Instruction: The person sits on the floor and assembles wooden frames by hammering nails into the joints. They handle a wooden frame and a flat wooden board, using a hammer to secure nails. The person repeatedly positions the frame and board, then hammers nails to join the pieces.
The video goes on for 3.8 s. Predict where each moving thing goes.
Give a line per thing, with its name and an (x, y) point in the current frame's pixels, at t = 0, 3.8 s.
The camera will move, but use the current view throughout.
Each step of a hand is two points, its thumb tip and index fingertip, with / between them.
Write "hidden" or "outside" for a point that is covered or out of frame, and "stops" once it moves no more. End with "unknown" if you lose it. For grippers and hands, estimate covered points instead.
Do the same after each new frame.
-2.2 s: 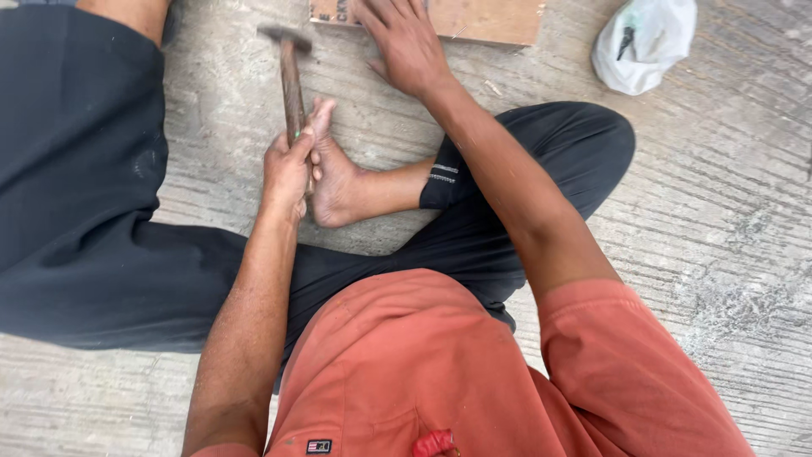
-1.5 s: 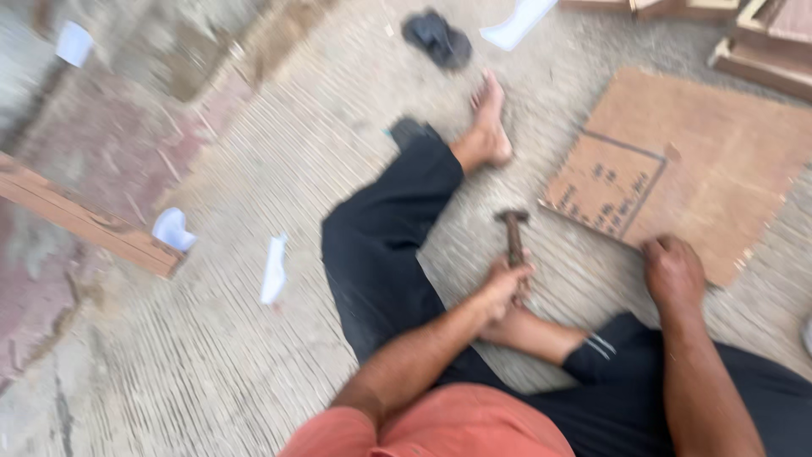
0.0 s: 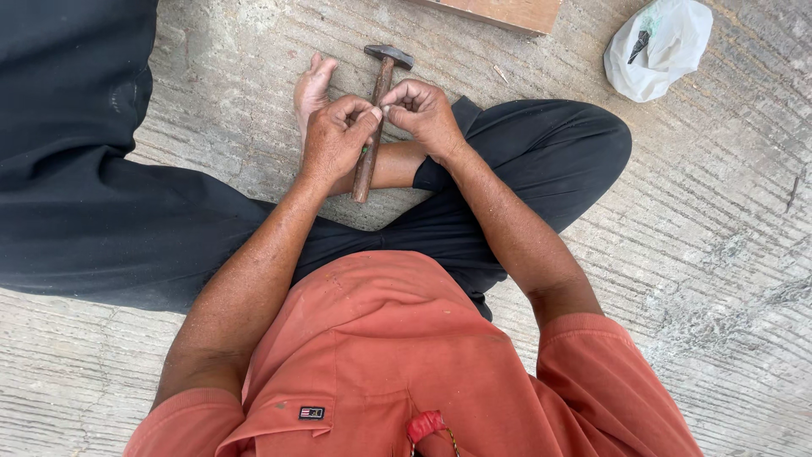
hammer with wooden handle: (376, 117) (397, 65)
left hand: (374, 114)/(371, 117) (398, 99)/(384, 72)

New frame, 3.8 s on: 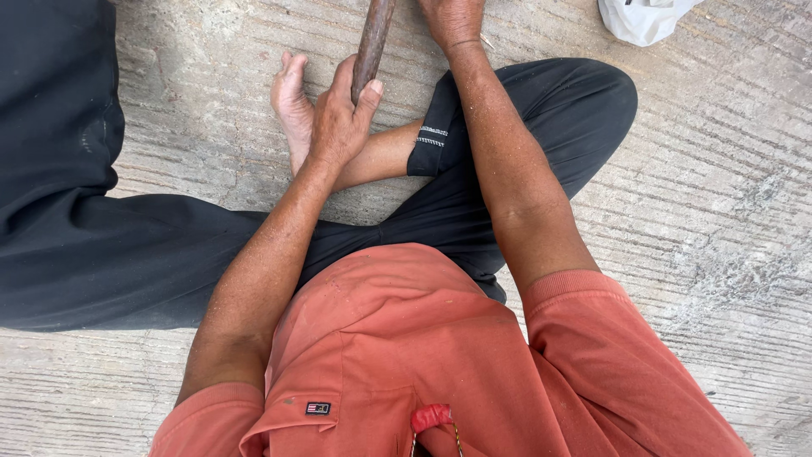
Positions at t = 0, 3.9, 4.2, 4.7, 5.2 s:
hammer with wooden handle: (372, 44) (379, 12) (351, 80) (373, 10) outside
left hand: (378, 81)/(360, 54) (379, 65)/(358, 52) (380, 81)/(364, 58) (371, 58)/(350, 54) (305, 27)/(293, 40)

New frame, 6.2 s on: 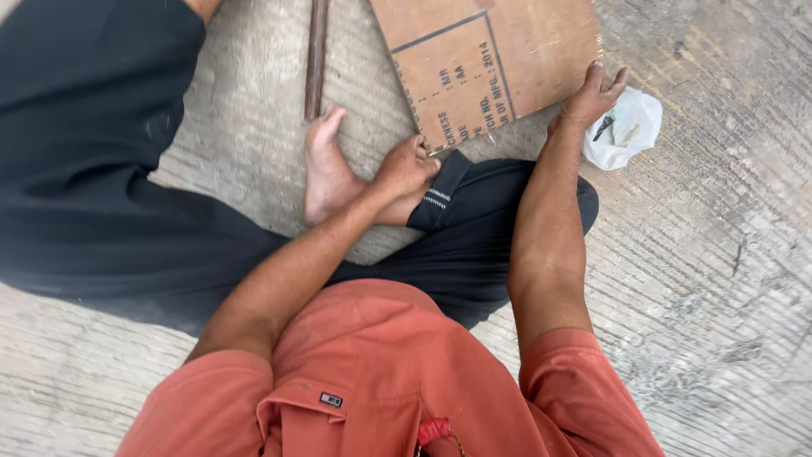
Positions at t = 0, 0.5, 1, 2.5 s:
flat plywood board with printed text: (488, 53) (509, 101) (505, 112) (487, 64)
right hand: (601, 55)/(639, 60) (523, 102)/(545, 88) (519, 104)/(550, 88) (594, 20)/(617, 15)

